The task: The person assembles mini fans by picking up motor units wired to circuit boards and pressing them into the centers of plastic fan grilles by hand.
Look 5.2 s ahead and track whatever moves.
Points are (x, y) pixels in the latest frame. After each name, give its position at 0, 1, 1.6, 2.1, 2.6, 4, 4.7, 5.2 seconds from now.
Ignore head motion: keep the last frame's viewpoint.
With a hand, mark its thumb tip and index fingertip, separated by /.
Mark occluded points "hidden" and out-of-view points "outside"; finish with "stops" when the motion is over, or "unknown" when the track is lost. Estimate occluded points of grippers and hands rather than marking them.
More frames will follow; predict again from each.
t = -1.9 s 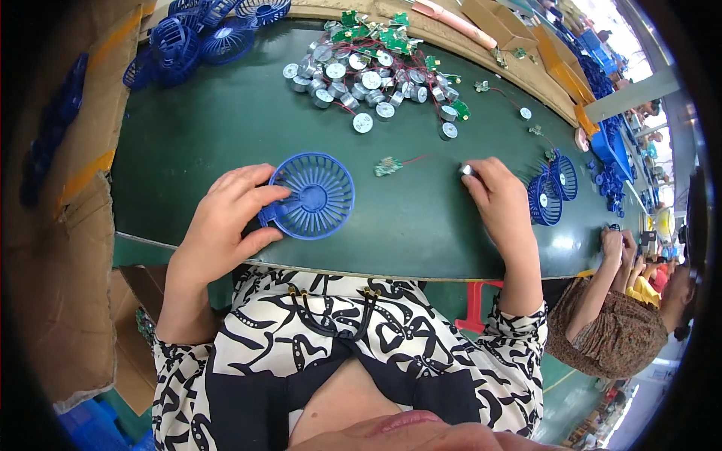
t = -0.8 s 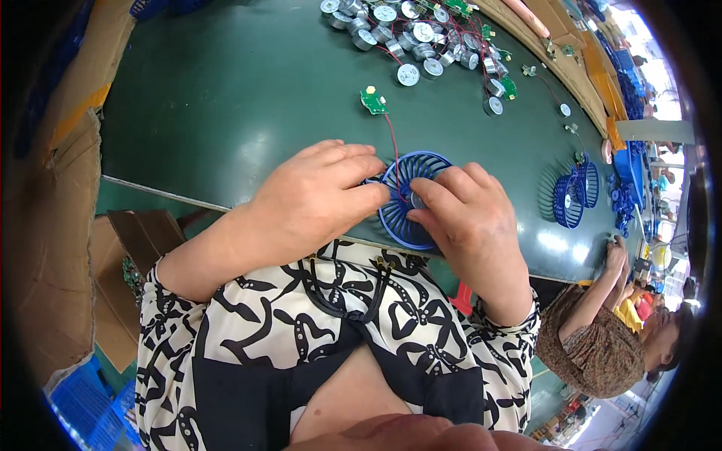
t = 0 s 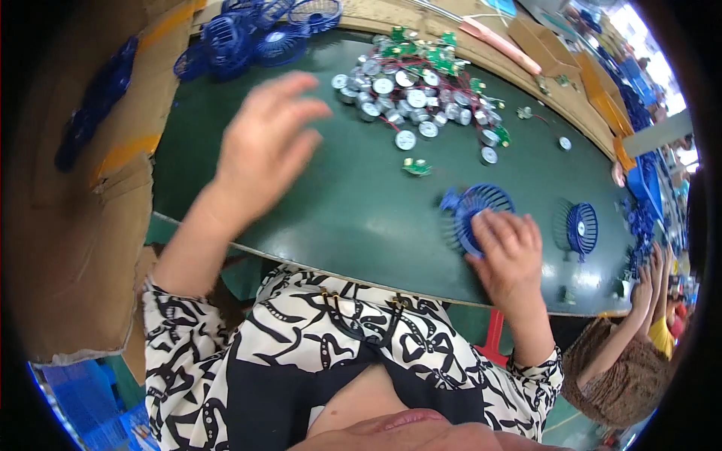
blue plastic fan grille: (483, 219) (595, 201) stops
silver motor wired to green circuit board: (481, 218) hidden (595, 203) stops
blue plastic fan grille: (279, 46) (405, 117) (404, 218) (406, 243) (386, 248) (573, 188) (594, 203) (594, 203)
silver motor wired to green circuit board: (565, 143) (553, 131) (534, 232) (456, 245) (399, 248) (572, 188) (570, 195) (570, 195)
blue plastic fan grille: hidden hidden hidden hidden hidden (188, 45) (204, 40) (160, 53)
silver motor wired to green circuit board: hidden hidden hidden hidden hidden (486, 152) (480, 129) (506, 142)
left hand: (305, 136)/(319, 111) (346, 132)/(349, 133) (349, 232)/(365, 214) (367, 245)/(380, 233) (365, 250)/(378, 237) (185, 35)/(180, 27) (202, 42)/(204, 19) (142, 64)/(142, 59)
right hand: (473, 259)/(475, 220) (549, 133)/(552, 126) (511, 237)/(533, 224) (457, 256)/(470, 234) (417, 261)/(404, 237) (557, 204)/(569, 181) (489, 147)/(495, 139) (505, 148)/(506, 142)

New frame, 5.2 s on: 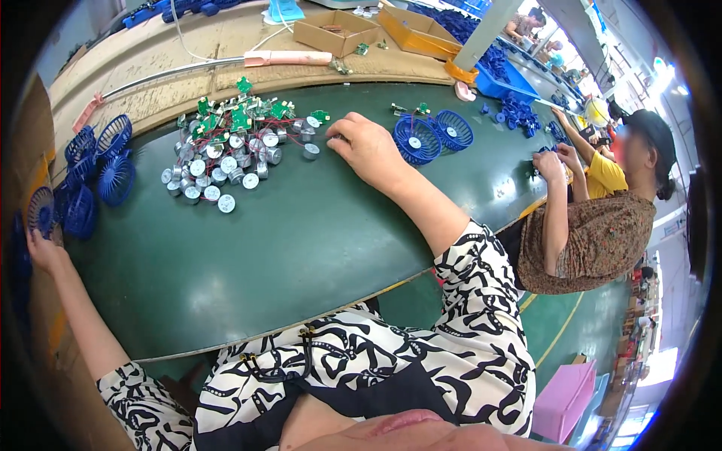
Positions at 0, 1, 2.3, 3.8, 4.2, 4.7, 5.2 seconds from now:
blue plastic fan grille: (42, 212) (264, 180) (277, 249) (307, 246) (309, 243) (363, 181) (412, 138)
silver motor wired to green circuit board: (335, 138) (356, 104) (379, 107) (314, 244) (316, 240) (363, 181) (417, 135)
blue plastic fan grille: (116, 178) (116, 178) (116, 178) (116, 178) (116, 178) (116, 178) (145, 180)
left hand: (33, 229)/(31, 224) (233, 160)/(248, 146) (242, 273)/(253, 242) (265, 271)/(268, 258) (266, 265)/(270, 252) (182, 191)/(178, 160) (142, 178)/(126, 168)
right hand: (331, 145)/(331, 138) (361, 92)/(336, 96) (382, 97)/(366, 94) (315, 259)/(296, 242) (317, 265)/(303, 233) (371, 224)/(344, 198) (412, 158)/(414, 135)

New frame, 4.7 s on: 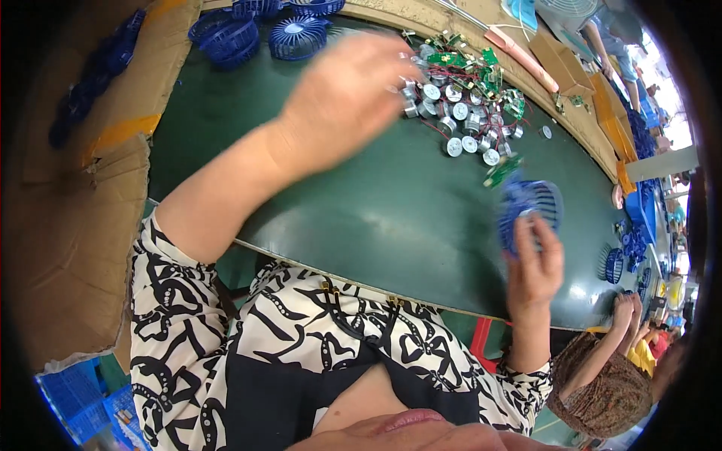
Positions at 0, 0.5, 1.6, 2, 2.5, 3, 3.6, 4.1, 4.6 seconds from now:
blue plastic fan grille: (530, 216) (572, 208) stops
silver motor wired to green circuit board: (527, 215) (574, 207) hidden hidden (577, 212) stops
blue plastic fan grille: (299, 37) (331, 59) (342, 94) (384, 103) (437, 217) (451, 224) (452, 237) (457, 239) (565, 209)
silver motor wired to green circuit board: hidden hidden (542, 170) (522, 214) (513, 207) (487, 236) (453, 235) (455, 237) (564, 212)
left hand: (387, 100)/(414, 73) (327, 55)/(311, 34) (303, 69)/(328, 59) (338, 64)/(329, 70) (390, 160)/(380, 155) (396, 216)/(420, 203) (402, 228)/(419, 218) (405, 235)/(431, 221) (304, 40)/(302, 24)
right hand: (507, 253)/(515, 221) (561, 223)/(574, 207) (574, 162)/(573, 166) (551, 187)/(554, 188) (505, 209)/(522, 207) (481, 249)/(489, 226) (452, 252)/(452, 226) (443, 284)/(447, 238) (547, 228)/(561, 211)

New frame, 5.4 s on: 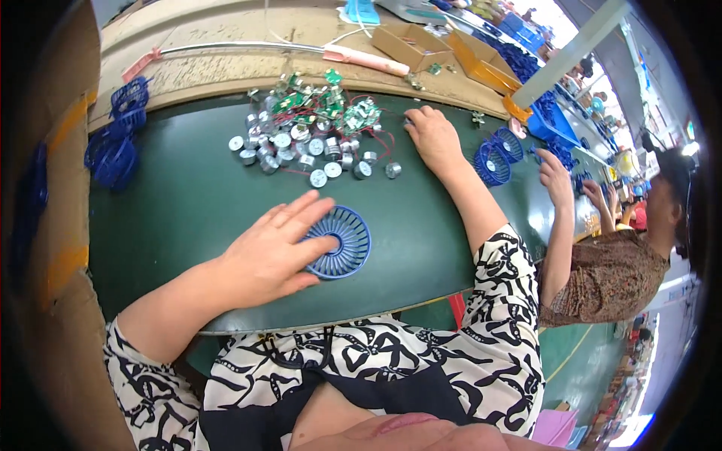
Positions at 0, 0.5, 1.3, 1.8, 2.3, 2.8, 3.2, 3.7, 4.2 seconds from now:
blue plastic fan grille: (336, 241) (340, 242) (344, 267) (343, 260) (349, 263) (346, 259) (359, 255) (470, 189) (490, 166)
silver motor wired to green circuit board: (408, 120) (477, 122) (477, 136) (355, 263) (340, 264) (335, 256) (350, 256) hidden hidden
blue plastic fan grille: (113, 160) (113, 160) (113, 160) (113, 160) (113, 160) (113, 160) (113, 160) (121, 143) (307, 221)
left hand: (309, 281)/(329, 249) (291, 255)/(304, 241) (298, 273)/(309, 262) (304, 270)/(311, 257) (307, 276)/(314, 266) (306, 274)/(311, 262) (291, 226)/(301, 202) (116, 128)/(110, 130) (309, 267)/(301, 261)
right hand: (406, 128)/(407, 118) (459, 117)/(468, 121) (489, 128)/(471, 129) (371, 271)/(368, 250) (358, 276)/(354, 255) (362, 304)/(348, 261) (373, 287)/(353, 259) (456, 204)/(461, 177) (401, 113)/(398, 96)

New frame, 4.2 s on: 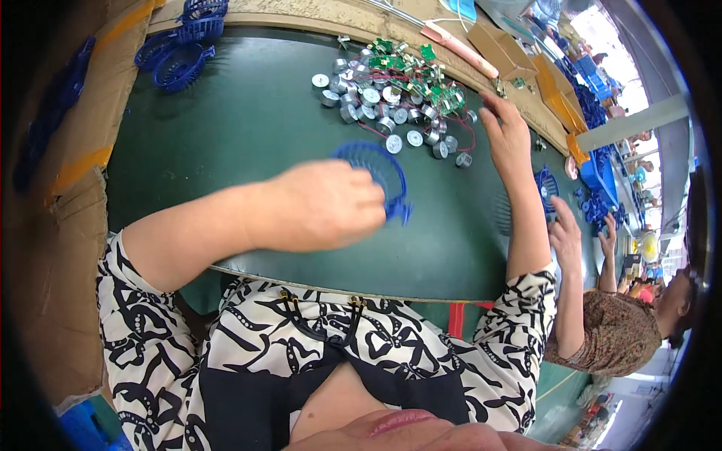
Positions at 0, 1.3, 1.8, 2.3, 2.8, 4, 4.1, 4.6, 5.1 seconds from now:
blue plastic fan grille: (370, 180) (394, 220) (395, 220) (396, 215) (395, 216) (397, 259) (396, 257) (391, 239) (394, 233)
silver motor wired to green circuit board: hidden hidden hidden (442, 153) (431, 154) (435, 205) (436, 212) (444, 205) (457, 208)
left hand: (356, 229)/(352, 219) (350, 212)/(373, 205) (354, 213)/(374, 200) (349, 214)/(368, 201) (346, 213)/(365, 203) (349, 268)/(362, 247) (347, 264)/(360, 245) (342, 249)/(353, 231) (347, 242)/(361, 226)
right hand: (481, 112)/(482, 95) (516, 96)/(511, 106) (473, 121)/(474, 121) (459, 129)/(472, 142) (456, 133)/(470, 145) (409, 214)/(406, 158) (439, 208)/(446, 152) (444, 212)/(449, 202) (450, 219)/(459, 199)

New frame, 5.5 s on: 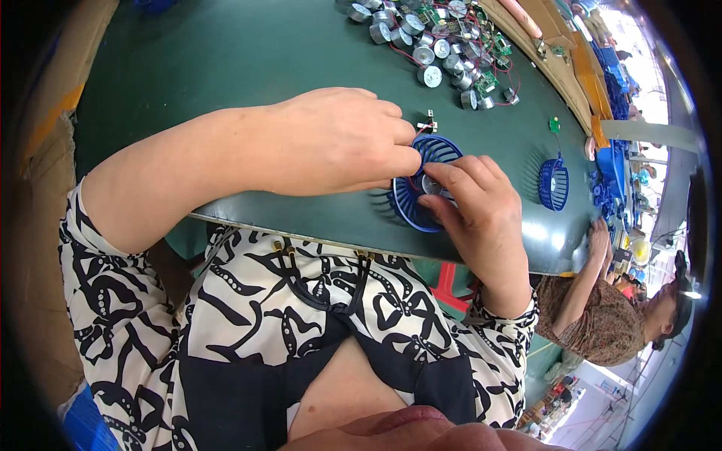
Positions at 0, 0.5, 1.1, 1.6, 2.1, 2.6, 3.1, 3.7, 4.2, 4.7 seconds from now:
blue plastic fan grille: (430, 183) (430, 181) (471, 158) (559, 170) (564, 174) stops
silver motor wired to green circuit board: (431, 183) (431, 179) (467, 158) (524, 166) (562, 175) stops
blue plastic fan grille: outside outside outside outside (421, 138) (420, 128) (415, 128) (432, 140) (425, 152) (432, 184)
silver motor wired to green circuit board: (511, 96) (511, 96) (511, 96) (511, 96) (514, 95) (559, 108) (576, 143) (501, 180) (503, 203) (441, 188)
left hand: (371, 187)/(383, 167) (373, 183)/(384, 163) (379, 56)/(408, 23) outside (382, 187)/(422, 181) (360, 160)/(386, 154) (363, 183)/(376, 162) (359, 171)/(393, 161) (359, 161)/(383, 139) (366, 181)/(387, 166)
right hand: (425, 201)/(429, 174) (414, 203)/(435, 172) (452, 199)/(462, 162) (542, 171)/(558, 155) (504, 89)/(511, 86) (571, 104)/(562, 101) (584, 122)/(575, 120) (485, 184)/(498, 167) (486, 201)/(501, 193) (429, 202)/(439, 176)

